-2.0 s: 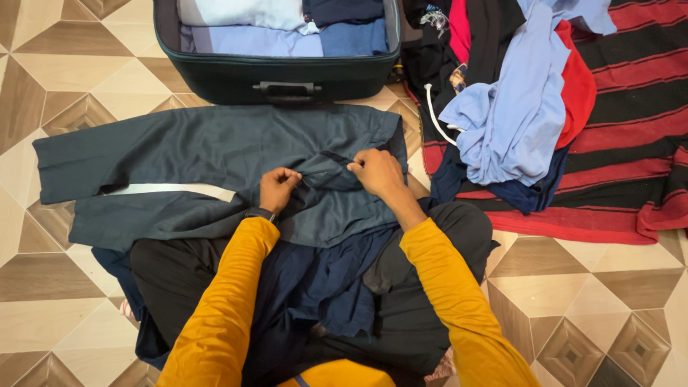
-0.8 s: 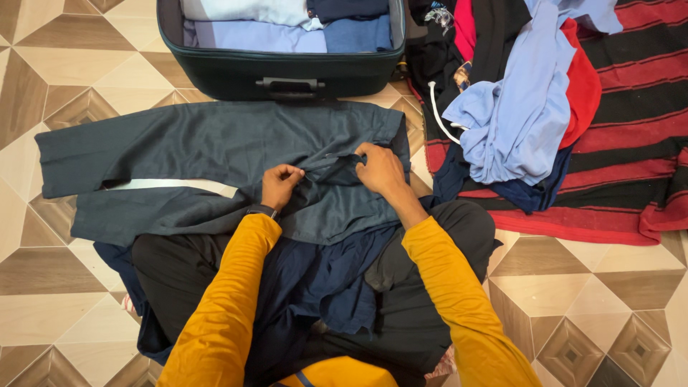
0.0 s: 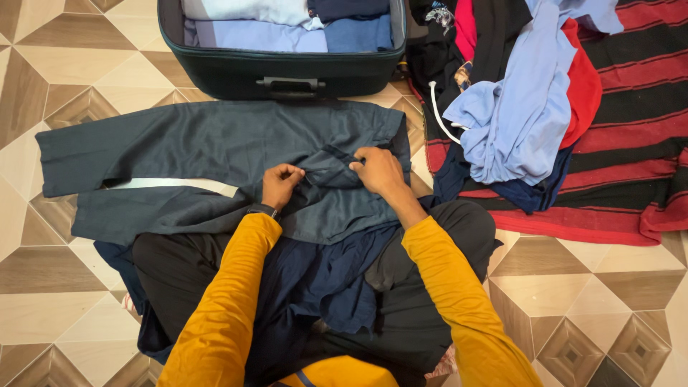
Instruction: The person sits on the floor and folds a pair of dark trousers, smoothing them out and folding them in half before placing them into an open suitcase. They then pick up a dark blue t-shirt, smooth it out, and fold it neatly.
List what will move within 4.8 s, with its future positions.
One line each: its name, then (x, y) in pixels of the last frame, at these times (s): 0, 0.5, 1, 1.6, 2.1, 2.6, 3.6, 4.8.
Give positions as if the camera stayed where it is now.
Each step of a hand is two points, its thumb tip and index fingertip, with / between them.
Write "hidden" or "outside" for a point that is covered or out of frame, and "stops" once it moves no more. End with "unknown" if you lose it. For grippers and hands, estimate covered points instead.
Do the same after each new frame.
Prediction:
left hand: (301, 171)/(301, 173) (301, 171)/(301, 173) (302, 171)/(301, 173) (303, 172)/(302, 174) (302, 172)/(302, 174) (302, 172)/(302, 174) (301, 179)/(296, 170) (243, 179)/(232, 167)
right hand: (350, 165)/(356, 156) (353, 165)/(357, 157) (355, 167)/(360, 159) (352, 170)/(365, 167) (352, 168)/(362, 156) (351, 173)/(365, 171) (396, 139)/(406, 136) (347, 181)/(356, 166)

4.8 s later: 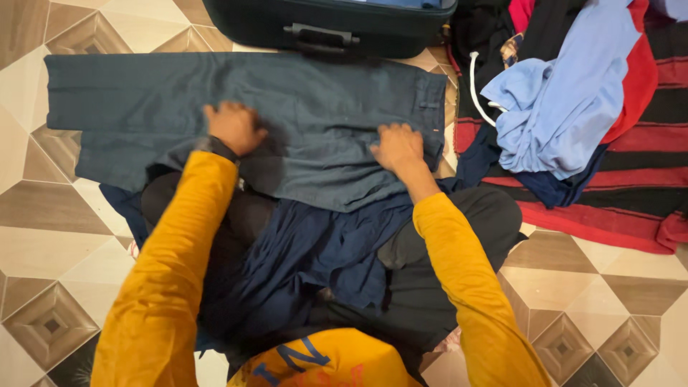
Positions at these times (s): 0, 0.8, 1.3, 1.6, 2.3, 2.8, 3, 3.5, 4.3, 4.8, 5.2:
dark grey trousers: (274, 120) (264, 97) (267, 91) (272, 94) (280, 101) (290, 100) (294, 98) (282, 92) (275, 107) (282, 107) (287, 113)
left hand: (262, 134)/(251, 120) (262, 119)/(224, 70) (259, 101)/(231, 76) (265, 128)/(247, 106) (253, 121)/(242, 122) (234, 126)/(231, 117) (160, 72)/(158, 67) (213, 104)/(193, 71) (210, 119)/(183, 111) (202, 102)/(165, 86) (161, 93)/(156, 82)
right hand: (372, 149)/(384, 134) (360, 128)/(381, 92) (363, 138)/(381, 88) (383, 113)/(399, 91) (480, 103)/(483, 98) (499, 84)/(501, 85) (487, 90)/(488, 87) (438, 115)/(449, 99) (414, 134)/(420, 127) (401, 133)/(412, 85) (419, 137)/(426, 121)

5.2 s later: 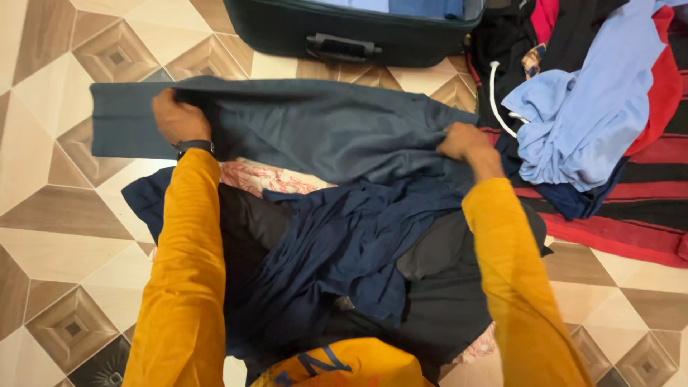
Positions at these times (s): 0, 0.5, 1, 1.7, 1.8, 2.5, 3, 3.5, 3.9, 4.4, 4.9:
dark grey trousers: (306, 124) (311, 122) (318, 127) (317, 116) (314, 116) (311, 131) (321, 128) (343, 103) (345, 103) (337, 125) (343, 130)
left hand: (180, 101)/(175, 90) (185, 104)/(144, 68) (233, 122)/(232, 113) (212, 131)/(199, 116) (218, 130)/(203, 98) (231, 138)/(234, 119) (243, 150)/(242, 117) (252, 131)/(246, 114) (252, 130)/(242, 115) (263, 147)/(256, 120) (261, 144)/(253, 127)
right hand: (439, 151)/(446, 134) (458, 148)/(466, 126) (456, 141)/(464, 119) (447, 161)/(448, 138) (447, 154)/(449, 119) (437, 170)/(438, 137) (437, 156)/(434, 127) (475, 110)/(496, 75) (466, 116)/(488, 84) (447, 160)/(448, 131) (455, 162)/(458, 128)

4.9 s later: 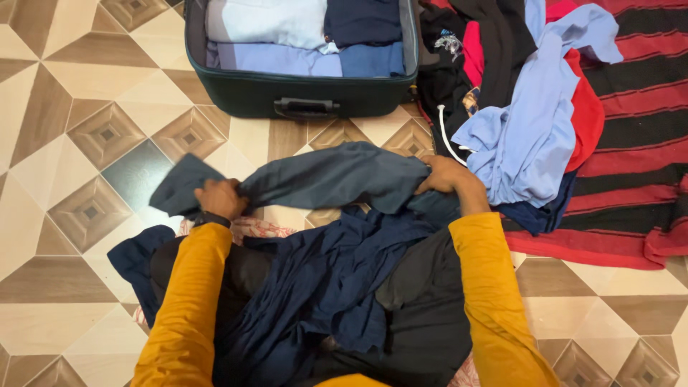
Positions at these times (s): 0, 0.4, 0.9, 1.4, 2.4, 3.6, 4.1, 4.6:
dark grey trousers: (317, 177) (319, 171) (327, 190) (564, 77) (529, 110) stops
left hand: (242, 198)/(235, 184) (246, 199)/(235, 193) (273, 128)/(264, 120) (428, 60)/(424, 45) (323, 209)/(305, 175) (352, 64)/(328, 37) (348, 63)/(322, 41) (345, 66)/(340, 34)
right hand: (419, 194)/(418, 164) (432, 195)/(426, 164) (421, 220)/(411, 184) (541, 138)/(592, 103) (335, 213)/(346, 159) (330, 206)/(350, 161) stops

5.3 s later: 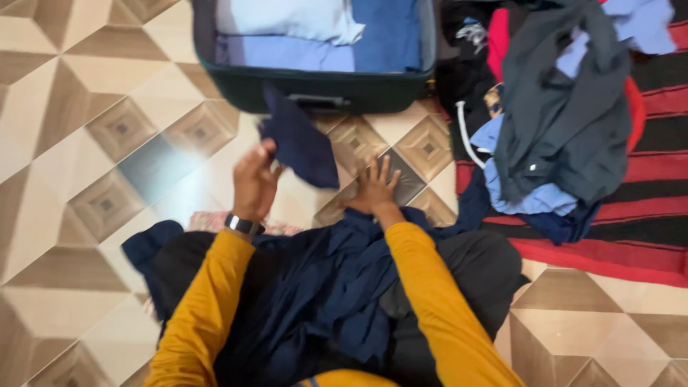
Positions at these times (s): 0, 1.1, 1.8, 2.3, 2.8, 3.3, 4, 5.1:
folded navy t-shirt: (301, 142) (316, 182) (312, 177) (313, 179) (314, 174) (315, 177) (316, 177) (322, 180)
left hand: (262, 155)/(268, 149) (294, 185)/(282, 179) (291, 194)/(278, 185) (306, 202)/(308, 198) (290, 190)/(266, 176) (303, 201)/(293, 202) (305, 199)/(295, 200) (300, 209)/(277, 178)
right hand: (339, 206)/(359, 159) (348, 172)/(363, 156) (318, 201)/(328, 178) (304, 217)/(317, 183) (314, 199)/(326, 176) (302, 211)/(313, 185) (303, 208)/(314, 186) (344, 192)/(356, 163)

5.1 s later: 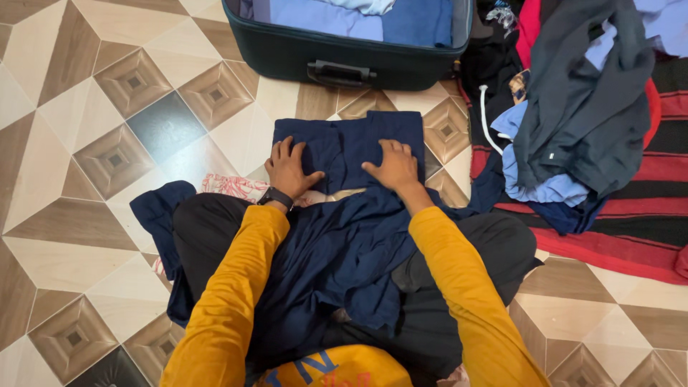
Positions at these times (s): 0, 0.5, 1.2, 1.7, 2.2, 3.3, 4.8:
folded navy t-shirt: (347, 151) (346, 150) (370, 154) (371, 154) (367, 154) stops
right hand: (367, 166)/(383, 139) (371, 171)/(377, 145) (462, 157)/(468, 158) (431, 162)/(431, 152) (411, 170)/(411, 168) (492, 114)/(485, 126) (458, 149)/(467, 145)

